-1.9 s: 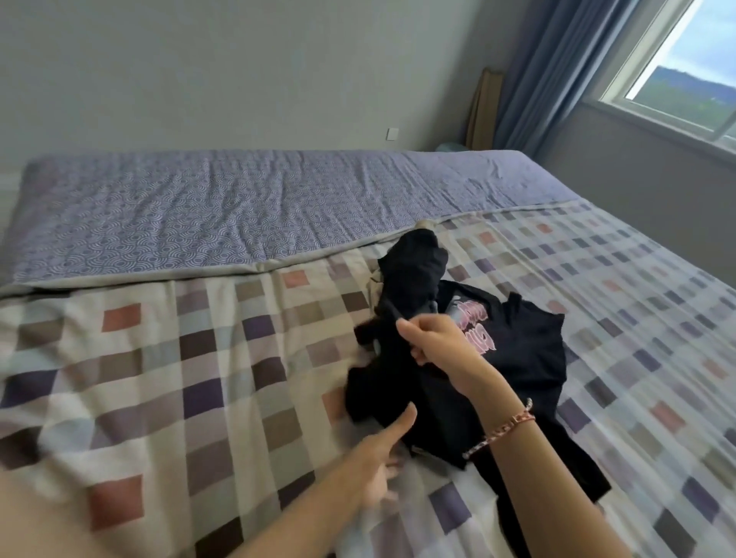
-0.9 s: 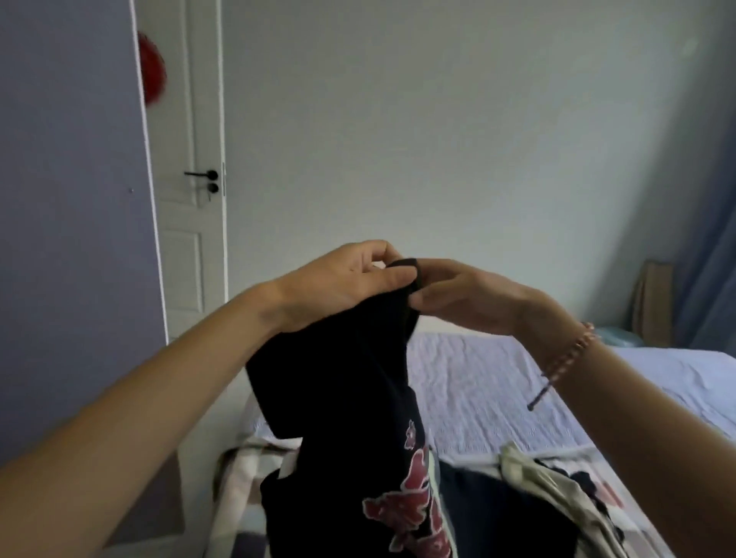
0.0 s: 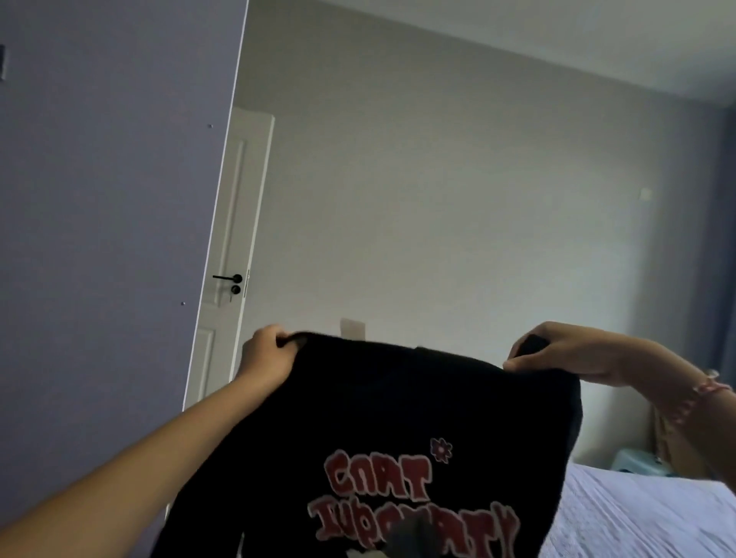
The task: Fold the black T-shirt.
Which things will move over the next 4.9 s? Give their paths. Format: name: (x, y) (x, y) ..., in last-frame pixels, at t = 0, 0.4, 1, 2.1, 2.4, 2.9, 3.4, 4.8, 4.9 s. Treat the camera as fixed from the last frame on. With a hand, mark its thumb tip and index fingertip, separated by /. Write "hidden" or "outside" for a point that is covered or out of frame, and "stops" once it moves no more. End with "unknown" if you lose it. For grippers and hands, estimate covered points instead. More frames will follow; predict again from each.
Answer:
black T-shirt with red lettering and sheep print: (397, 472) (384, 472) (388, 478) (385, 517) (384, 435) (440, 422) outside outside outside
left hand: (299, 337)/(298, 344) (339, 313)/(327, 308) (360, 382)/(336, 369) (286, 381)/(289, 398) (321, 338)/(327, 344) (387, 430)/(378, 434) outside outside outside
right hand: (497, 376)/(510, 384) (491, 371)/(489, 409) (513, 397)/(503, 385) (499, 402)/(500, 413) (486, 357)/(483, 364) (503, 451)/(495, 448) outside outside outside

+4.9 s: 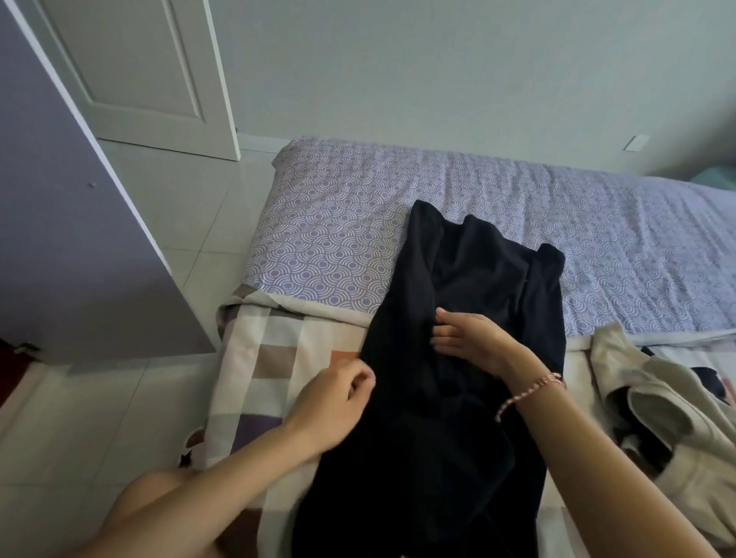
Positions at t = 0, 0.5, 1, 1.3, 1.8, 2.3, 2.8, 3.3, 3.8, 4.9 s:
black T-shirt with red lettering and sheep print: (443, 391) (456, 302) (444, 285) (429, 296) (448, 303) (435, 312) (438, 395) (442, 407) (455, 411) (432, 407)
left hand: (379, 373)/(375, 381) (395, 273)/(388, 298) (420, 189)/(417, 203) (381, 217)/(369, 209) (446, 265)/(436, 241) (435, 329)/(429, 304) (466, 511)/(419, 422) (449, 498)/(447, 430) (479, 519)/(483, 463) (340, 501)/(330, 518)
right hand: (433, 311)/(428, 324) (447, 218)/(447, 214) (453, 226)/(451, 234) (472, 232)/(483, 222) (519, 231)/(516, 240) (479, 303)/(476, 298) (464, 487)/(504, 433) (532, 504)/(543, 509) (625, 428)/(606, 425) (483, 531)/(491, 528)

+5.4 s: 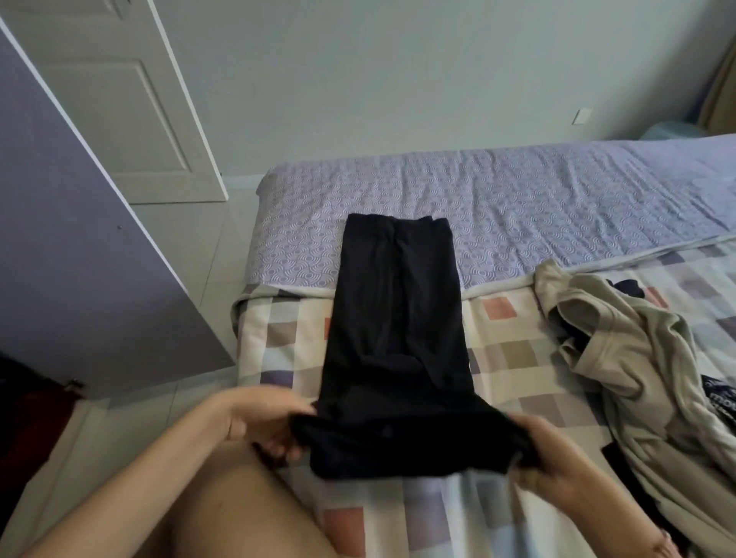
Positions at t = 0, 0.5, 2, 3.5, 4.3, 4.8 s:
black T-shirt with red lettering and sheep print: (399, 357) (396, 299) (429, 155) (413, 305) (417, 355) (415, 348)
left hand: (321, 421)/(316, 438) (340, 338)/(334, 353) (369, 130)/(364, 126) (359, 301)/(355, 314) (359, 336)/(358, 351) (364, 318)/(345, 326)
right hand: (469, 430)/(477, 427) (457, 338)/(455, 347) (502, 168)/(502, 166) (474, 323)/(474, 342) (485, 354)/(485, 371) (476, 330)/(485, 342)

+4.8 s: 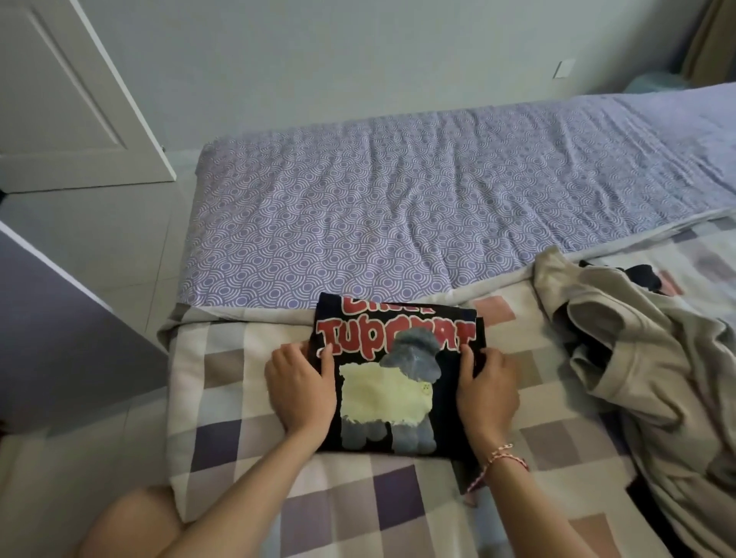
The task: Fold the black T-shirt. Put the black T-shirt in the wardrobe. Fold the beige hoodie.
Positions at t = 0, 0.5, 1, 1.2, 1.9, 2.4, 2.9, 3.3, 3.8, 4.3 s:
black T-shirt with red lettering and sheep print: (397, 377) (407, 405) outside hidden hidden hidden hidden hidden hidden hidden
beige long-sleeved hoodie: (661, 374) (661, 374) (661, 374) (661, 374) (661, 374) (661, 374) (661, 374) (661, 374) (661, 374) (720, 466)
left hand: (329, 342)/(307, 352) (341, 385)/(340, 384) outside unknown
right hand: (470, 346)/(480, 357) (459, 393)/(458, 385) (76, 341)/(36, 332) outside unknown

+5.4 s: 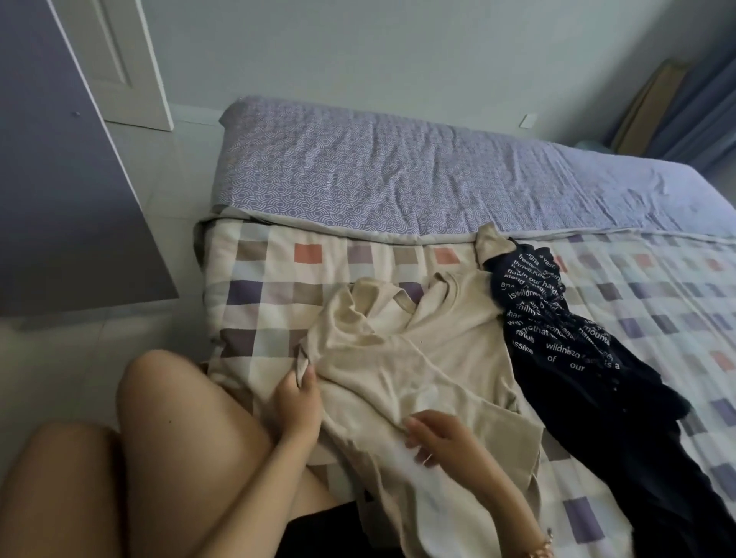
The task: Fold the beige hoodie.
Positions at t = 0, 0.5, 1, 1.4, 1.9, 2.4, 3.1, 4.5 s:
beige long-sleeved hoodie: (414, 391) (424, 355) (428, 290) (475, 17) (434, 120) (395, 230) (395, 213) (375, 239)
left hand: (306, 367)/(307, 375) (359, 271)/(369, 257) (361, 263)/(358, 255) outside (316, 161)/(325, 164) (263, 256)/(275, 265) (276, 206)/(293, 207) (312, 235)/(317, 241)
right hand: (405, 424)/(400, 435) (463, 281)/(456, 273) (490, 240)/(488, 241) outside (502, 212)/(493, 207) (339, 273)/(336, 258) (332, 241)/(325, 230) (363, 251)/(360, 249)

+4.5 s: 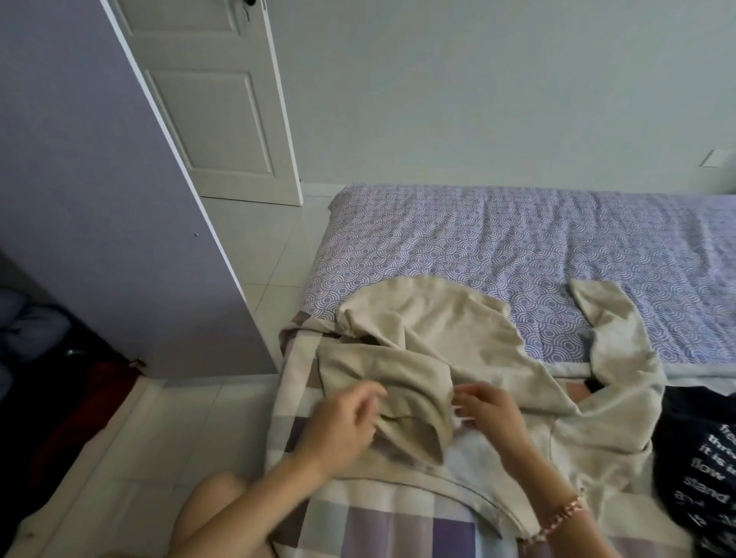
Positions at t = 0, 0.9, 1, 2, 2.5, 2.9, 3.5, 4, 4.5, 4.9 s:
beige long-sleeved hoodie: (471, 391) (446, 339) (449, 354) (434, 347) (432, 364) (436, 363) (440, 374) (437, 346) (439, 348) (426, 359)
left hand: (380, 397)/(390, 394) (378, 236)/(370, 227) (362, 266)/(362, 266) (232, 90)/(247, 113) (355, 361)/(329, 331) (310, 387)/(328, 365) (301, 394)/(320, 399) (392, 252)/(392, 259) (394, 246)/(390, 239) (470, 401)/(478, 382)
right hand: (455, 398)/(450, 397) (521, 247)/(544, 235) (471, 277)/(473, 263) (320, 363)/(318, 354) (492, 335)/(486, 350) (559, 361)/(549, 347) (581, 398)/(583, 386) (495, 274)/(504, 282) (501, 262)/(517, 259) (624, 361)/(623, 372)

